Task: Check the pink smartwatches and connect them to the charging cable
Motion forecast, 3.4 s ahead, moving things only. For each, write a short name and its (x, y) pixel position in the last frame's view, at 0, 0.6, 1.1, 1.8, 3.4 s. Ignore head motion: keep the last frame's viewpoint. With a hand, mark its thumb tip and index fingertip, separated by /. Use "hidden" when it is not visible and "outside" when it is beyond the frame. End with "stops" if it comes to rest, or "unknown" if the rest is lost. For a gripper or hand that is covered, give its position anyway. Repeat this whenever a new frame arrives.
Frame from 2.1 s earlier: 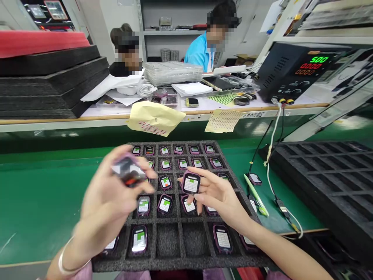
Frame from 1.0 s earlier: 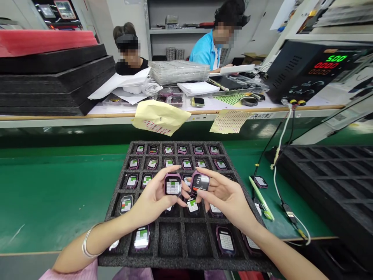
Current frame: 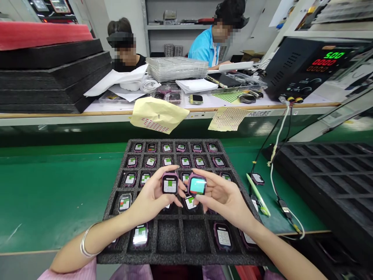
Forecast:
pink smartwatch: (170, 184) (163, 207) hidden hidden (170, 237)
pink smartwatch: (197, 186) (191, 225) (197, 236) stops
pink smartwatch: (223, 236) (223, 236) (223, 236) (230, 245) (191, 189)
pink smartwatch: (249, 239) (249, 239) (254, 238) (312, 251) (232, 192)
left hand: (181, 192)/(180, 167) (176, 225)/(174, 183) (178, 249)/(184, 233) (226, 254)/(228, 236) (193, 197)/(198, 176)
right hand: (197, 194)/(192, 170) (196, 236)/(183, 210) (254, 240)/(243, 231) (283, 260)/(261, 221) (216, 187)/(210, 177)

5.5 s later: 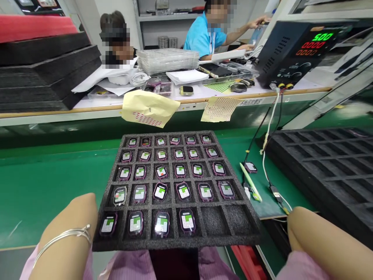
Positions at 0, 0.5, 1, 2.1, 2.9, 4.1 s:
pink smartwatch: hidden hidden (142, 147) (174, 166) (172, 168) (180, 173)
pink smartwatch: hidden (233, 156) (198, 167) (200, 173) (200, 175) (203, 179)

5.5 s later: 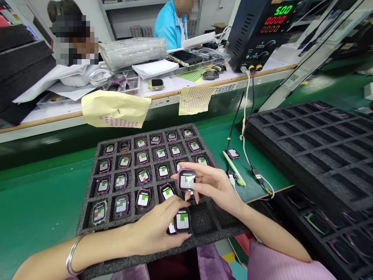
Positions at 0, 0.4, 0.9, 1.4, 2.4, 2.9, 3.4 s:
pink smartwatch: (182, 220) (200, 221) stops
pink smartwatch: (187, 180) (190, 182) (189, 181) (190, 181) (196, 173) (217, 153) (220, 150)
left hand: (185, 233)/(191, 206) (205, 233)/(202, 204) (216, 255)/(204, 204) (167, 218)/(167, 193) (81, 205)/(87, 205) (83, 204)/(91, 206) (87, 202)/(85, 192)
right hand: (191, 184)/(179, 163) (196, 174)/(181, 165) (194, 194)/(183, 165) (191, 197)/(184, 163) (197, 183)/(192, 157) (213, 160)/(218, 141) (210, 152)/(219, 142)

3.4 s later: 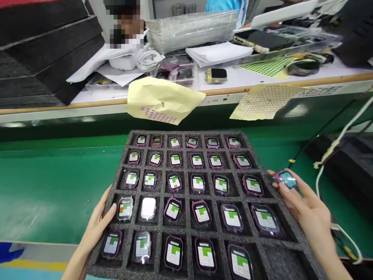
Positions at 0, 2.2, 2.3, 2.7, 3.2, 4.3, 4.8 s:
pink smartwatch: (287, 180) (179, 192) stops
black foam tray of lit watches: (188, 198) (45, 181) stops
right hand: (277, 184)/(286, 169) (182, 199)/(172, 180) (184, 183)/(175, 169) (179, 126)/(176, 124) (154, 129)/(149, 127) (171, 142)/(171, 146) (191, 168)/(192, 162)

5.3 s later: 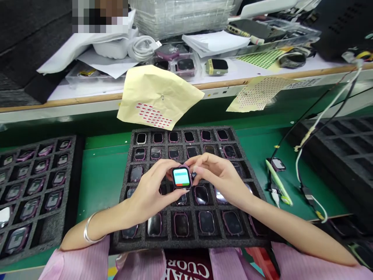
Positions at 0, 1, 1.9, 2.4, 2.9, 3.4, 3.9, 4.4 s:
left hand: (184, 188)/(183, 167) (182, 188)/(181, 165) (179, 181)/(183, 163) (180, 184)/(182, 163) (181, 189)/(181, 164) (182, 190)/(179, 163) (181, 189)/(179, 163) (185, 195)/(180, 158)
right hand: (194, 167)/(196, 170) (199, 177)/(200, 180) (204, 174)/(206, 177) (204, 173)/(206, 177) (204, 174)/(205, 177) (204, 175)/(205, 178) (200, 176)/(202, 180) (182, 177)/(182, 182)

